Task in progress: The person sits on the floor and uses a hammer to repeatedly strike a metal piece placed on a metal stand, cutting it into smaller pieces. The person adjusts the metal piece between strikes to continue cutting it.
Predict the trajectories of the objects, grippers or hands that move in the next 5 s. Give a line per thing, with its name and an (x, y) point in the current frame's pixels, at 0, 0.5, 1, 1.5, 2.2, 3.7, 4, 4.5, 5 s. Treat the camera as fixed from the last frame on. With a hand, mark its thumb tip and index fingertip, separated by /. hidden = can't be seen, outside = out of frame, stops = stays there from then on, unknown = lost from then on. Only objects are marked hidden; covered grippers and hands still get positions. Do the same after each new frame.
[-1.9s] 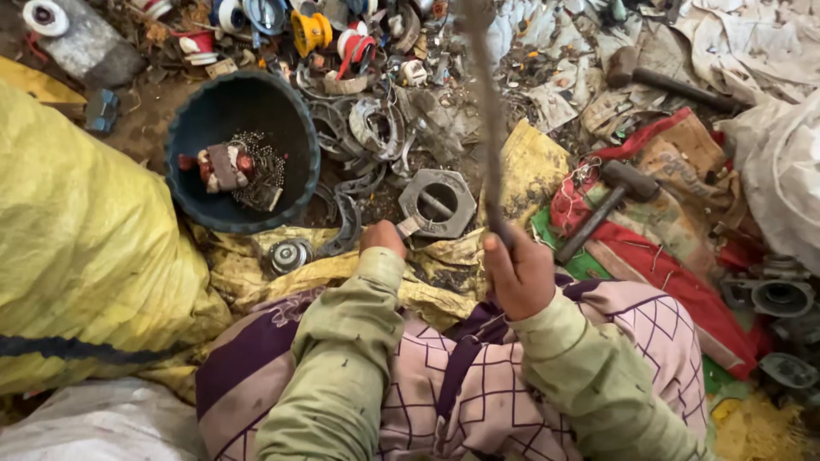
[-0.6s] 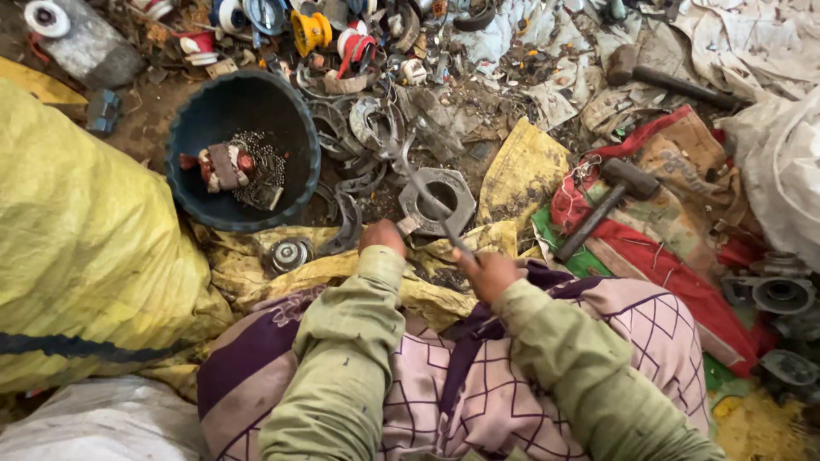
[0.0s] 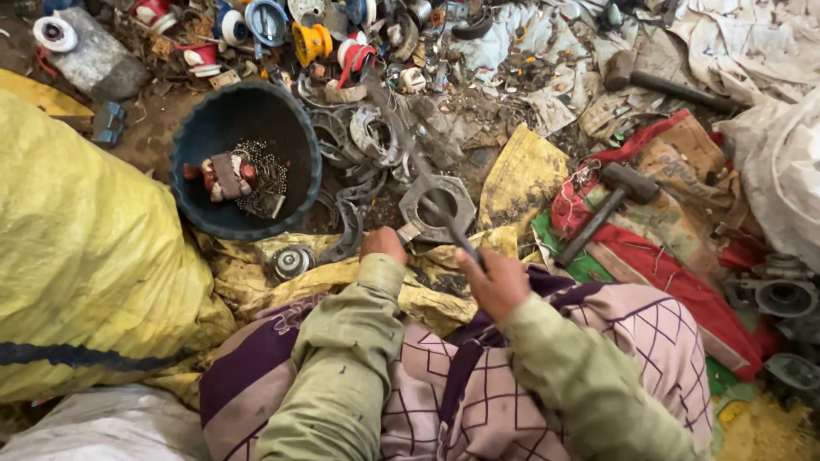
long curved machete blade: (424, 177) (427, 204) (434, 172) (430, 185) (478, 135) (479, 201) (471, 196) (421, 199) (392, 210)
grey cast metal piece: (407, 233) (408, 234) (410, 231) (410, 234) (412, 234) (437, 208) (401, 216) (418, 245) (417, 242)
left hand: (399, 245)/(394, 241) (394, 239)/(394, 240) (397, 237)/(397, 238) (394, 230)/(396, 236) (398, 233)/(400, 237) (426, 232)/(429, 208) (415, 236)/(393, 219) (436, 274)/(413, 261) (421, 271)/(413, 260)
right hand: (463, 258)/(472, 271) (458, 263)/(468, 273) (468, 256)/(479, 278) (463, 259)/(475, 281) (485, 255)/(482, 263) (474, 236)/(468, 267) (467, 238)/(465, 269) (450, 256)/(472, 276) (440, 262)/(463, 272)

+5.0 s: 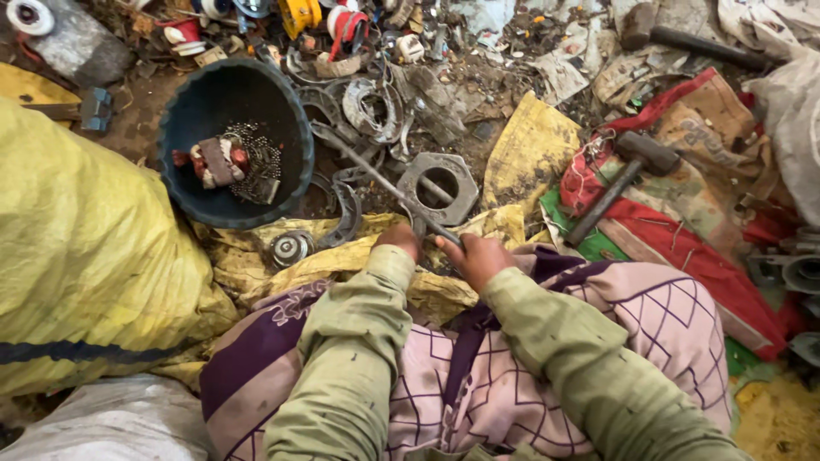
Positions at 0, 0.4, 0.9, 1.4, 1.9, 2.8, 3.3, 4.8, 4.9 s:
long curved machete blade: (387, 187) (401, 177) (411, 171) (411, 140) (409, 153) (419, 194) (415, 191) (439, 143) (443, 191)
left hand: (420, 250)/(412, 239) (421, 246)/(414, 236) (429, 251)/(413, 239) (426, 251)/(413, 241) (431, 252)/(415, 237) (441, 252)/(417, 234) stops
right hand: (439, 241)/(464, 251) (444, 234)/(470, 249) (451, 231)/(471, 244) (460, 229)/(474, 242) (459, 233)/(478, 241) (457, 239)/(478, 253) (455, 238)/(480, 253) (473, 232)/(484, 246) (462, 237)/(478, 250)

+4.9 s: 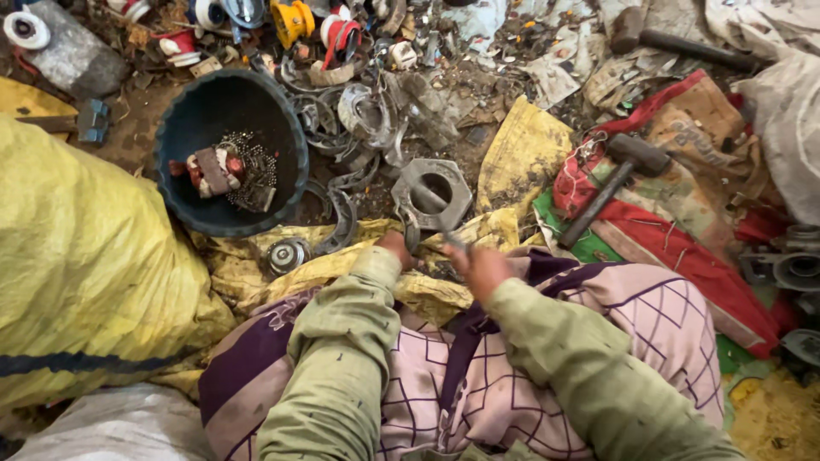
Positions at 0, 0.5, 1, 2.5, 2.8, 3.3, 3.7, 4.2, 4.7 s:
long curved machete blade: (429, 205) (401, 204) (501, 170) (496, 194) (496, 192) (488, 195) (488, 195) (443, 148) (418, 157)
grey cast metal piece: (410, 230) (407, 231) (400, 196) (417, 204) (414, 204) (410, 212) (404, 212) (409, 217) (411, 215)
left hand: (430, 267)/(405, 244) (430, 265)/(404, 242) (417, 218)/(403, 207) (420, 223)/(425, 195) (411, 211)/(420, 202) (418, 231)/(415, 213) (410, 228)/(402, 204) (404, 231)/(403, 215) (400, 227)/(400, 218)
right hand: (449, 251)/(467, 263) (439, 255)/(460, 273) (486, 203)/(484, 230) (472, 221)/(469, 224) (471, 221)/(470, 225) (464, 225)/(472, 240) (462, 228)/(471, 241) (475, 244)/(482, 264) (467, 257)/(479, 279)

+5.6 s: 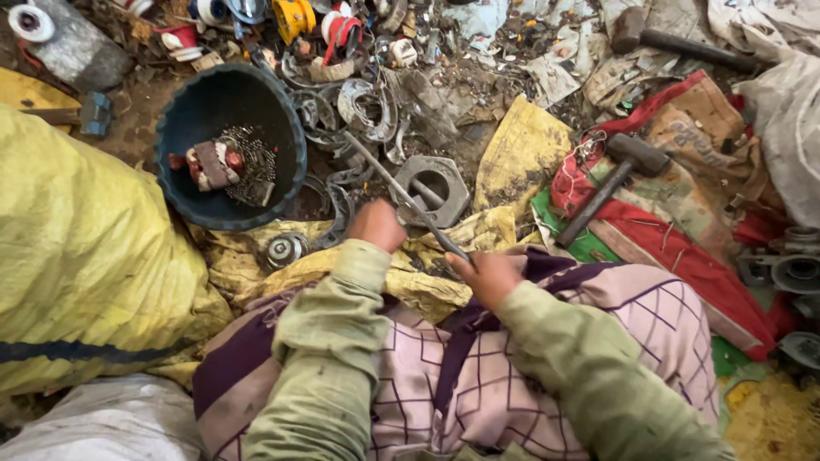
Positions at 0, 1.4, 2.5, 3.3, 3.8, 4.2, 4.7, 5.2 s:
long curved machete blade: (404, 196) (453, 219) (407, 192) (460, 218) (453, 221) (493, 122) (471, 121) (543, 120)
right hand: (440, 256)/(467, 273) (460, 250)/(472, 242) (446, 253)/(473, 274) (463, 253)/(475, 246) (461, 255)/(469, 251) (494, 256)/(497, 259) (485, 253)/(491, 260) (500, 242)/(498, 251)

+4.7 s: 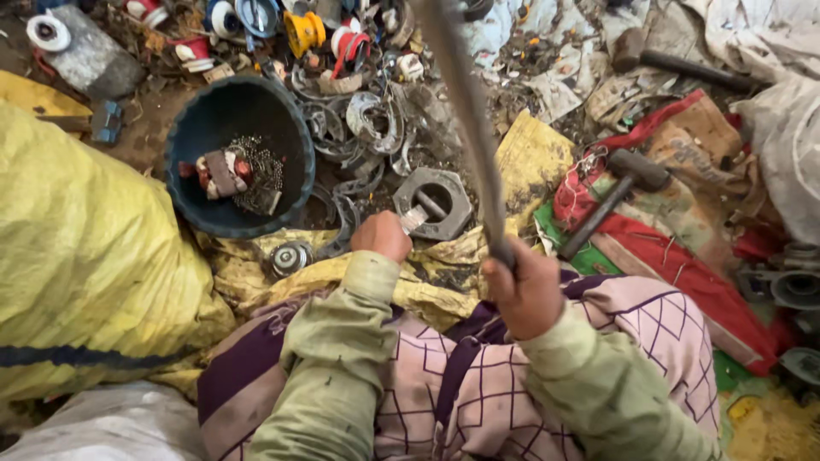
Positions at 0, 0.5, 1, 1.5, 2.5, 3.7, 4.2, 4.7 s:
long curved machete blade: (477, 134) (546, 135) (557, 132) (486, 137) (538, 145) (407, 209) stops
left hand: (396, 235)/(395, 231) (394, 236)/(390, 234) (394, 239)/(389, 236) (393, 240)/(387, 236) stops
right hand: (489, 262)/(494, 269) (503, 252)/(502, 260) (495, 257)/(498, 258) (486, 261)/(496, 263) (511, 253)/(505, 267) (440, 264)/(464, 277) stops

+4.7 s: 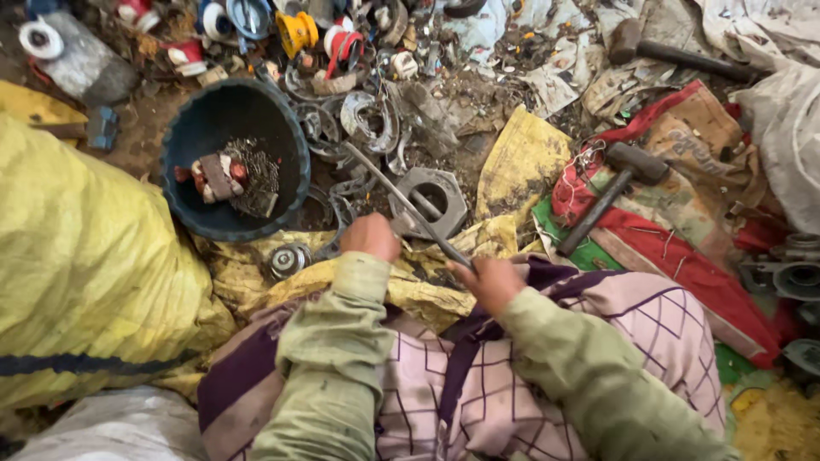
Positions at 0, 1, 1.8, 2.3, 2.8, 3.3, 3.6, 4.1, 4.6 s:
long curved machete blade: (406, 204) (403, 206) (502, 136) (502, 135) (549, 130) (507, 135) (395, 191) (411, 192) (412, 189)
right hand: (440, 262)/(468, 273) (439, 264)/(463, 280) (486, 258)/(488, 262) (481, 262)/(487, 270) (495, 252)/(494, 262) (491, 253)/(493, 260) (444, 266)/(467, 280) (448, 264)/(470, 286) (449, 261)/(472, 271)

